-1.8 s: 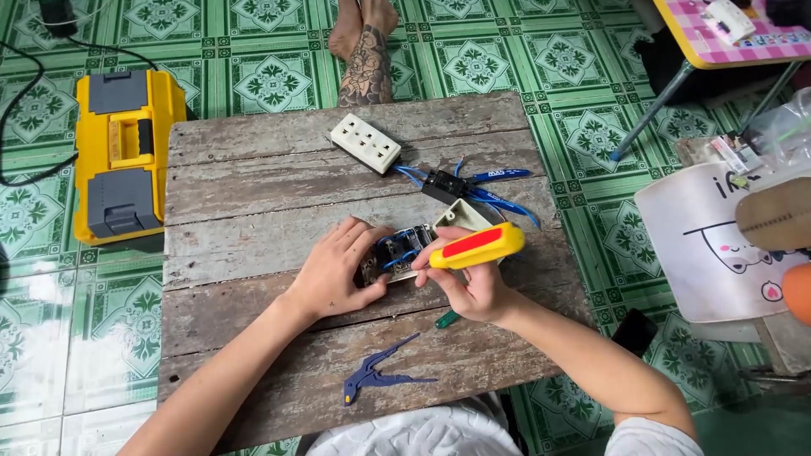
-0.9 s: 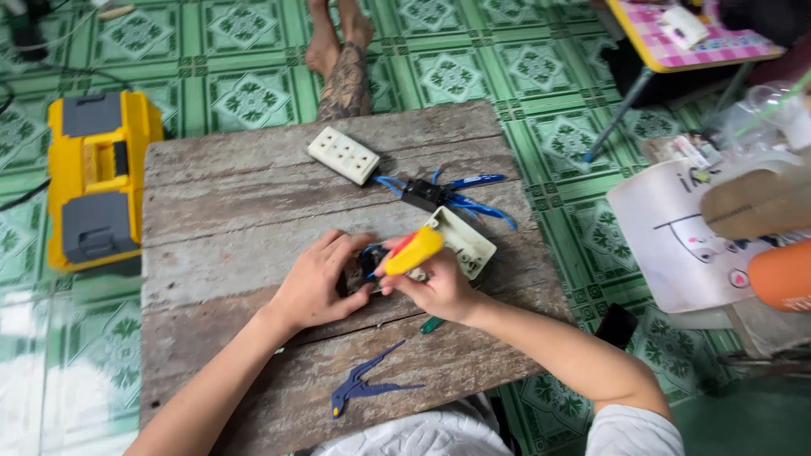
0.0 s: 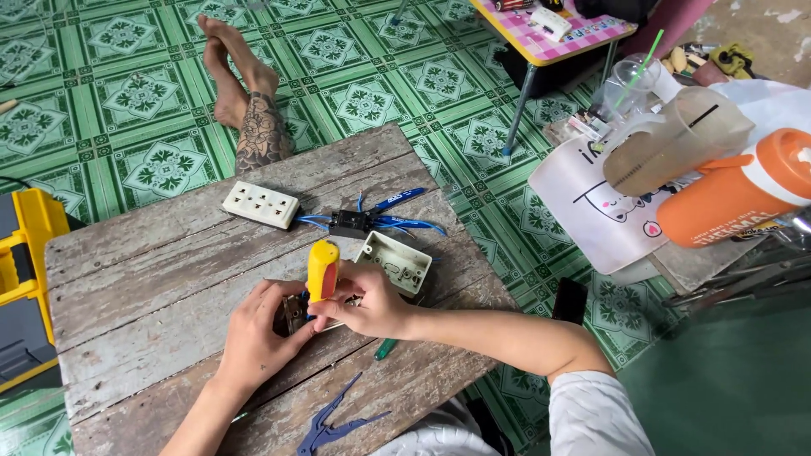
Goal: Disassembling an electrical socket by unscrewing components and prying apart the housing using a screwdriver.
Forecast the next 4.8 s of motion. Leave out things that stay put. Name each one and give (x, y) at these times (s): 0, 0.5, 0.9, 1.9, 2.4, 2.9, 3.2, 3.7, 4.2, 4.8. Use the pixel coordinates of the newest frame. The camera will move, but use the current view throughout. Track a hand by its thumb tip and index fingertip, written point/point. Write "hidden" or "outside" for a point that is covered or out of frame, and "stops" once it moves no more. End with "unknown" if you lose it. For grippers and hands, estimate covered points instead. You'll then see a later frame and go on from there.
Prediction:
yellow and red screwdriver: (322, 276) (331, 297) (328, 292) (323, 299) (308, 284) (308, 284) (309, 286) (319, 297) (305, 293) (325, 298)
white socket faceplate: (337, 319) (353, 312) hidden hidden hidden hidden (345, 313) hidden hidden hidden
left hand: (320, 320)/(302, 289) (325, 315)/(307, 288) (329, 315)/(306, 295) (312, 317)/(309, 300) (320, 320)/(314, 294) (320, 325)/(315, 293) (319, 325)/(315, 293) (325, 323)/(311, 303) (320, 322)/(308, 303) (317, 329)/(304, 322)
right hand: (313, 314)/(316, 299) (312, 326)/(321, 329) (320, 314)/(308, 312) (316, 327)/(321, 298) (321, 310)/(310, 305) (321, 310)/(313, 302) (316, 328)/(317, 298) (322, 325)/(327, 319) (315, 325)/(310, 318) (312, 323)/(314, 329)

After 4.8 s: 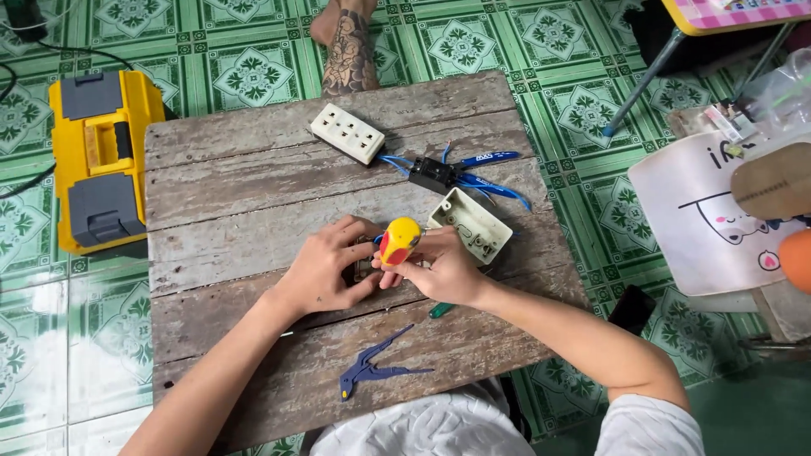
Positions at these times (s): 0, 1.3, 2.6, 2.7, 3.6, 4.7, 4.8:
yellow and red screwdriver: (398, 243) (373, 248) (371, 234) (374, 241) (401, 229) (416, 213) (398, 211)
black socket module with blue wires: (365, 262) (363, 272) (371, 273) (367, 274) (373, 274) (380, 252) (379, 253)
left hand: (381, 271)/(369, 262) (389, 281)/(380, 258) (387, 280)/(387, 252) (383, 279)/(383, 255) (390, 280)/(390, 248) (385, 275)/(385, 261) (381, 272)/(381, 259)
right hand: (381, 264)/(382, 271) (383, 273)/(380, 264) (388, 272)/(383, 258) (390, 270)/(387, 263) (392, 268)/(390, 264) (407, 262)/(402, 258) (407, 263)/(399, 258)

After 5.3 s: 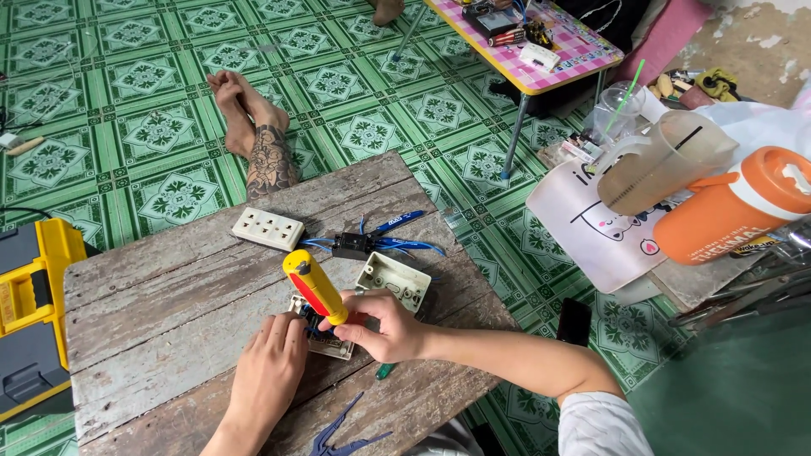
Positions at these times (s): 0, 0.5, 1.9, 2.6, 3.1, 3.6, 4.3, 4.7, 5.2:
yellow and red screwdriver: (317, 289) (311, 291) (455, 185) (449, 192) (435, 196) (400, 215) (366, 238) (361, 236) (350, 249)
black socket module with blue wires: (317, 327) (312, 332) hidden hidden (320, 327) (308, 324) (311, 327) (308, 320) (300, 322)
left hand: (301, 335)/(298, 324) (291, 340)/(297, 323) (337, 310)/(338, 304) (376, 298)/(380, 291) (338, 333)/(332, 295) (318, 341)/(304, 303) (330, 338)/(309, 306) (324, 334)/(296, 305) (321, 334)/(288, 308)
right hand: (335, 334)/(325, 331) (335, 336)/(325, 334) (413, 239)/(399, 227) (409, 244)/(394, 232) (398, 251)/(388, 237) (381, 270)/(370, 261) (366, 289)/(352, 278) (362, 291)/(348, 273) (359, 296)/(347, 281)

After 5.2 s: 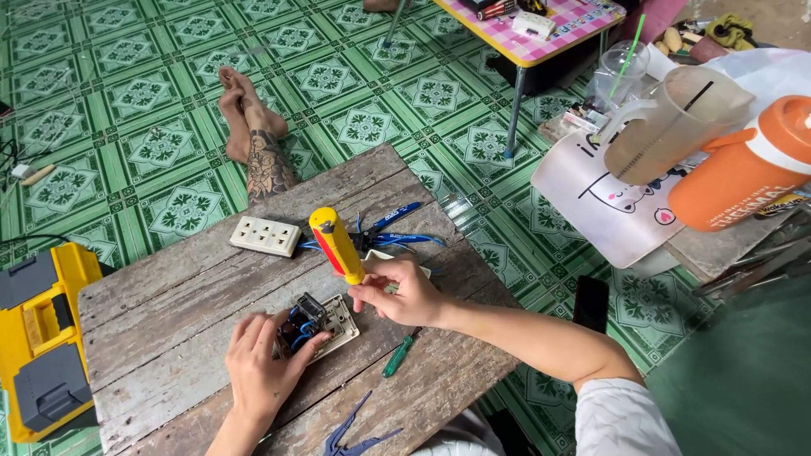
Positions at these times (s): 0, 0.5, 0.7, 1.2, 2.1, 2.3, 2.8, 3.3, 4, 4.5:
yellow and red screwdriver: (338, 248) (335, 250) (336, 246) (338, 238) (316, 404) (312, 394) stops
small green screwdriver: (400, 353) (400, 353) (400, 353) (400, 353) hidden hidden (391, 364) (372, 325) (365, 289) (361, 288)
black socket module with blue wires: (300, 324) (308, 332) (305, 335) (274, 323) (279, 316) (279, 317) (280, 315) (267, 312) (297, 336) (310, 342)
white socket faceplate: (328, 328) (334, 327) (334, 329) (309, 316) stops
left hand: (322, 334)/(287, 312) (331, 342)/(305, 310) (333, 342)/(299, 314) (302, 317)/(253, 305) (307, 318)/(263, 301) (307, 317)/(265, 300) (308, 318)/(268, 300) (300, 318)/(262, 295) (317, 346)/(314, 307) (336, 354)/(320, 321)
right hand: (353, 294)/(339, 280) (353, 297)/(338, 283) (354, 296)/(338, 281) (353, 293)/(337, 277) (355, 346)/(347, 346) (364, 379)/(382, 354) (395, 383)/(387, 372) (369, 345)/(359, 331) (357, 306)/(353, 283) (353, 293)/(349, 274)

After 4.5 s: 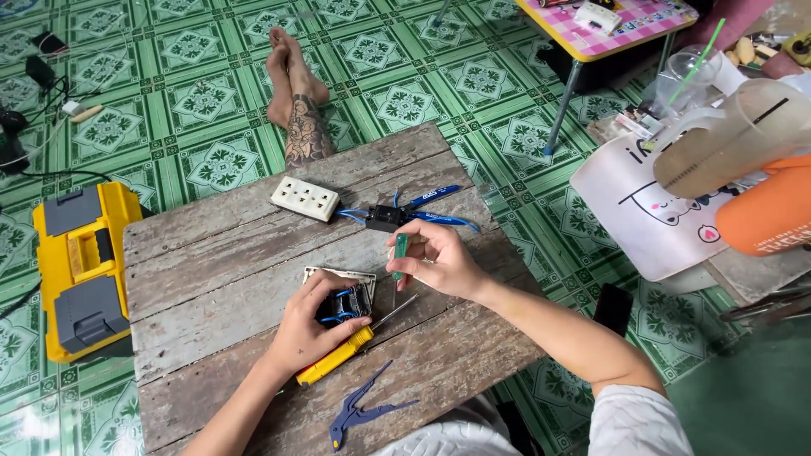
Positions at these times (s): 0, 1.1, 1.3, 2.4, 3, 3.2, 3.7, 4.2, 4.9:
small green screwdriver: (399, 258) (385, 248) (371, 257) (365, 282) (358, 284) (360, 282) (362, 282) stops
black socket module with blue wires: (343, 304) (327, 289) (323, 289) (331, 302) (329, 304) (329, 304) (331, 309) stops
left hand: (367, 320)/(355, 286) (351, 301)/(340, 262) (345, 298)/(330, 261) (359, 314)/(345, 279) (358, 313)/(349, 284) (357, 311)/(350, 283) (354, 322)/(350, 289) stops
right hand: (392, 263)/(389, 244) (385, 254)/(390, 246) (373, 269)/(362, 223) (374, 276)/(367, 277) (373, 282)/(362, 284) (373, 282)/(366, 283) (383, 280)/(367, 280) (385, 276)/(367, 280) (390, 280)/(370, 277)

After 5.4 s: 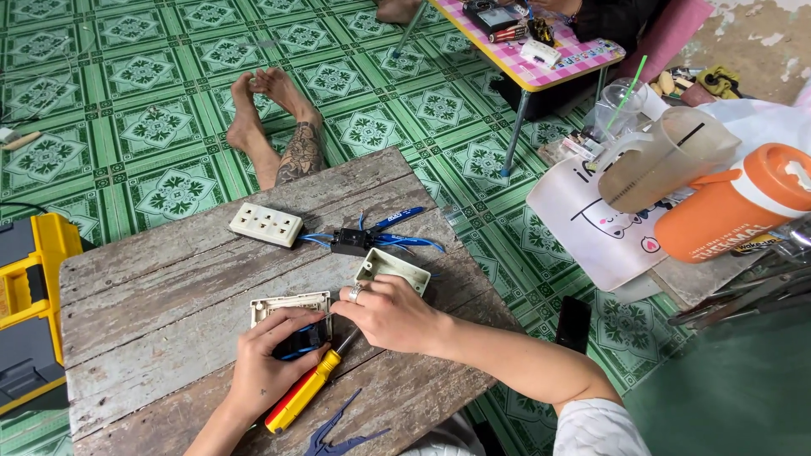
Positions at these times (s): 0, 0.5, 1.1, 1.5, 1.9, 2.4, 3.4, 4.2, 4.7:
left hand: (323, 354)/(322, 319) (322, 351)/(321, 316) (323, 351)/(319, 318) (324, 350)/(320, 316) (323, 351)/(319, 316) (322, 351)/(318, 319) (325, 350)/(308, 323) (324, 354)/(307, 322) (323, 345)/(304, 312)
right hand: (353, 303)/(336, 303) (350, 305)/(334, 305) (349, 306)/(330, 309) (342, 310)/(334, 307) (348, 308)/(329, 310) (348, 307)/(328, 309) (341, 312)/(329, 314) (352, 311)/(325, 317) (348, 305)/(332, 314)

